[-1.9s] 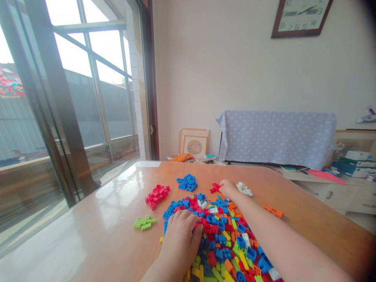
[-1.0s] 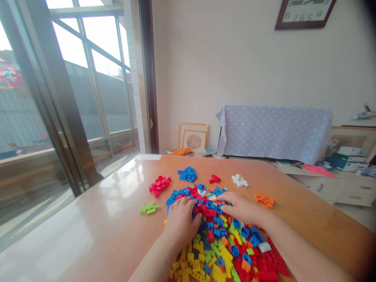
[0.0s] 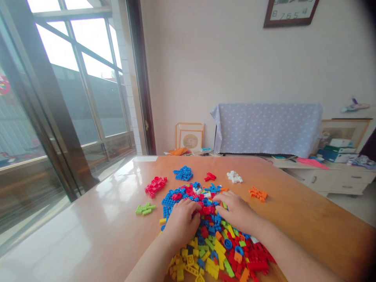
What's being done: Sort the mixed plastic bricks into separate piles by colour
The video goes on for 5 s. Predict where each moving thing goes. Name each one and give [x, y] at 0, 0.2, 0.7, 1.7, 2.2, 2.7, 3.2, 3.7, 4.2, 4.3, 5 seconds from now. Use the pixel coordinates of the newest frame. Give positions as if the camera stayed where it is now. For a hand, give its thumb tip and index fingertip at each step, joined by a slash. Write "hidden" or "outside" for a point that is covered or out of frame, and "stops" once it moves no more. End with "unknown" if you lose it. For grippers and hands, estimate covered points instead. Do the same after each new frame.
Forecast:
small pink brick: hidden hidden hidden [181, 207] [164, 192] [153, 184] hidden hidden hidden hidden hidden
left hand: [197, 214]/[202, 215] [199, 215]/[204, 213] [199, 215]/[204, 210] [189, 202]/[189, 200] unknown
right hand: [219, 207]/[214, 203] [213, 214]/[206, 207] [213, 208]/[210, 209] [234, 197]/[230, 196] [243, 197]/[239, 200] [243, 196]/[239, 199] [242, 197]/[238, 199] [242, 198]/[237, 202] [242, 196]/[238, 201] [243, 195]/[238, 200] [246, 191]/[241, 198]

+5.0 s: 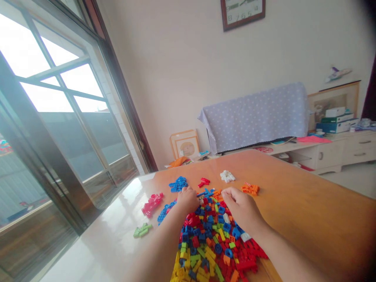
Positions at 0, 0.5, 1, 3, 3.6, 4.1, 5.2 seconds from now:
lime green brick: hidden [203, 203] [200, 197] [140, 229] [141, 229] hidden hidden
left hand: [200, 200]/[198, 200] [204, 203]/[202, 203] [202, 200]/[203, 198] [138, 228]/[137, 227] [136, 229]/[137, 230] [129, 227]/[134, 223] [188, 235]/[192, 225]
right hand: [224, 193]/[223, 200] [225, 193]/[224, 200] [224, 194]/[223, 201] [218, 205]/[219, 210] [217, 206]/[217, 211] [218, 206]/[219, 209] [223, 224]/[218, 217]

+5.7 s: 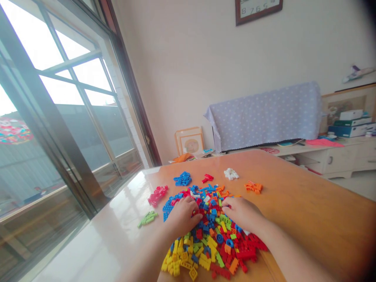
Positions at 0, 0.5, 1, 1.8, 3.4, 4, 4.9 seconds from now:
small red brick: hidden hidden hidden [202, 190] hidden [205, 179] [205, 179]
left hand: [201, 216]/[199, 215] [205, 211]/[212, 206] [207, 209]/[213, 205] [204, 193]/[205, 191] unknown
right hand: [226, 207]/[225, 211] [226, 203]/[227, 209] [225, 202]/[226, 208] [225, 198]/[226, 205] [224, 195]/[223, 201] [234, 186]/[229, 188] [230, 191]/[227, 197]

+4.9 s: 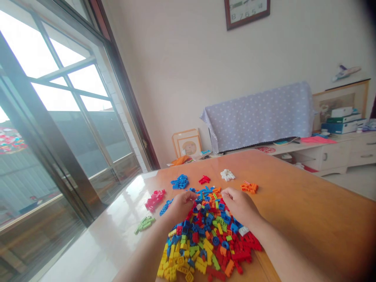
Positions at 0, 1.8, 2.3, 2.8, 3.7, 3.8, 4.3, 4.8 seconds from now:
small pink brick: hidden [176, 184] [177, 181] [179, 178] [157, 182] [147, 189] [146, 202] hidden
left hand: [193, 203]/[197, 200] [175, 175]/[176, 177] [177, 184]/[177, 188] [179, 178]/[177, 177] [156, 182]/[156, 181] [148, 189]/[147, 189] [145, 200]/[143, 197] [145, 211]/[148, 210]
right hand: [225, 194]/[222, 199] [219, 195]/[223, 205] [219, 197]/[221, 207] [216, 198]/[217, 208] [214, 203]/[214, 209] [212, 205]/[212, 209] [213, 205]/[214, 208] [213, 205]/[215, 210]

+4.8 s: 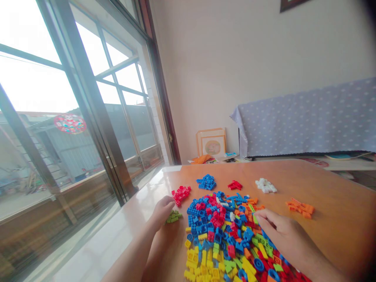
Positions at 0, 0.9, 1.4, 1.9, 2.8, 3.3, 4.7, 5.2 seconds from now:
left hand: [174, 203]/[176, 203] [181, 209]/[184, 206] [217, 208]/[219, 203] [221, 222]/[220, 218] [205, 219]/[213, 214] [206, 220]/[211, 218] [220, 223]/[222, 215] [230, 228]/[233, 216]
right hand: [258, 218]/[258, 224] [270, 207]/[266, 213] [271, 211]/[265, 211] [260, 216]/[260, 225] [260, 216]/[261, 226] [260, 217]/[260, 226] [250, 223]/[246, 223] [241, 225]/[235, 214]

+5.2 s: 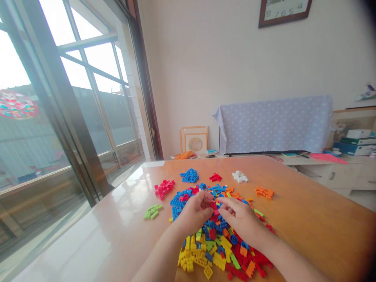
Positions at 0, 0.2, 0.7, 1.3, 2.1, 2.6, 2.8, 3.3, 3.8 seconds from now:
left hand: [212, 213]/[215, 202] [217, 216]/[216, 201] [164, 192]/[167, 186] [153, 201]/[154, 198] [157, 200]/[154, 201] [155, 201]/[157, 200] [147, 203]/[150, 201] [159, 212]/[161, 210] [151, 212]/[153, 208]
right hand: [222, 209]/[216, 201] [219, 211]/[213, 204] [230, 206]/[227, 204] [232, 205]/[228, 205] [235, 200]/[231, 205] [238, 199]/[235, 207] [238, 200]/[235, 205] [236, 203]/[233, 209] [236, 202]/[233, 208]

